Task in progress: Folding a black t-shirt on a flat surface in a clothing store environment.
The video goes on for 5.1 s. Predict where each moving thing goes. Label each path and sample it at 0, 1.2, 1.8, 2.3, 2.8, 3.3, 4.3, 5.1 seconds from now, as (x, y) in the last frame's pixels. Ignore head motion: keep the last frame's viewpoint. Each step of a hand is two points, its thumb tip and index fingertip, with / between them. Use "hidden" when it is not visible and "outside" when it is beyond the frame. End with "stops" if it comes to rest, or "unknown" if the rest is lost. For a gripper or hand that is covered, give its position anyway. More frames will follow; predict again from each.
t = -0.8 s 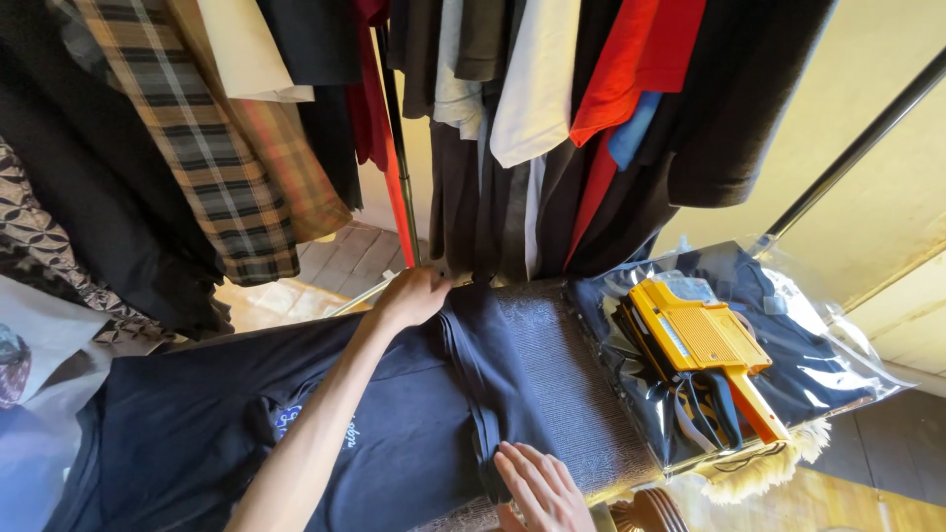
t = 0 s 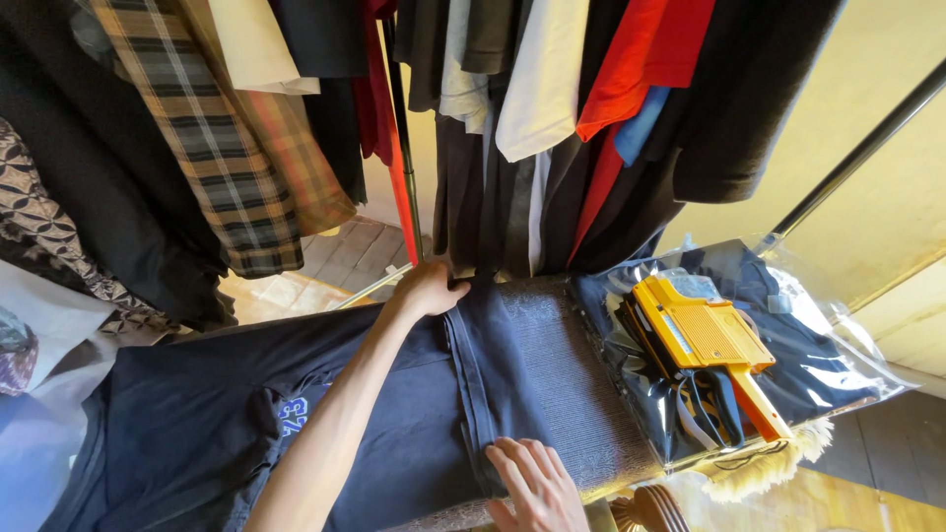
left hand: (465, 284)/(447, 278) (458, 275)/(450, 285) (460, 290)/(451, 288) (469, 400)/(450, 422) (474, 405)/(453, 388) (455, 402)/(444, 395) (490, 345)/(472, 293) (482, 299)/(471, 266)
right hand: (498, 501)/(495, 449) (496, 483)/(490, 467) (477, 480)/(478, 469) (482, 481)/(481, 463) (480, 489)/(473, 468) (465, 507)/(474, 488) (487, 396)/(500, 349) (486, 429)/(510, 369)

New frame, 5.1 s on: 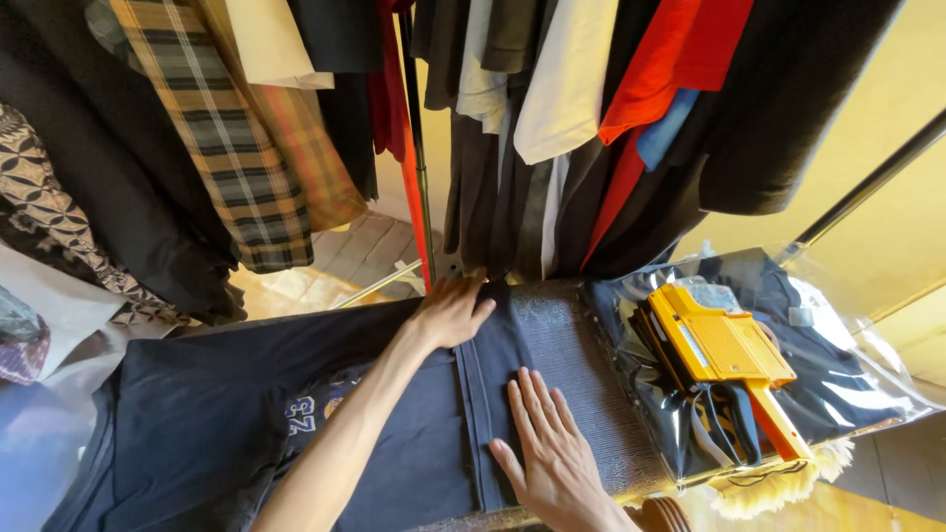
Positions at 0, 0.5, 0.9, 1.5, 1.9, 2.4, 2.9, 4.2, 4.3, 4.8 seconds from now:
black t-shirt with number 23 print: (318, 417) (318, 415) (314, 418) (318, 422) (320, 426) (324, 426) (443, 419) (321, 435) (317, 436) (325, 440)
left hand: (492, 303)/(481, 269) (460, 286)/(454, 282) (514, 329)/(509, 292) (511, 295)/(492, 276) (497, 289)/(482, 291) (500, 290)/(496, 279) (591, 286)/(607, 271) (254, 338)/(264, 331) (249, 340)/(258, 332) (231, 342)/(223, 324)
right hand: (495, 439)/(520, 378) (539, 491)/(538, 434) (506, 421)/(522, 372) (501, 477)/(530, 411) (537, 455)/(565, 419) (557, 457)/(583, 467) (665, 452)/(679, 459) outside outside outside

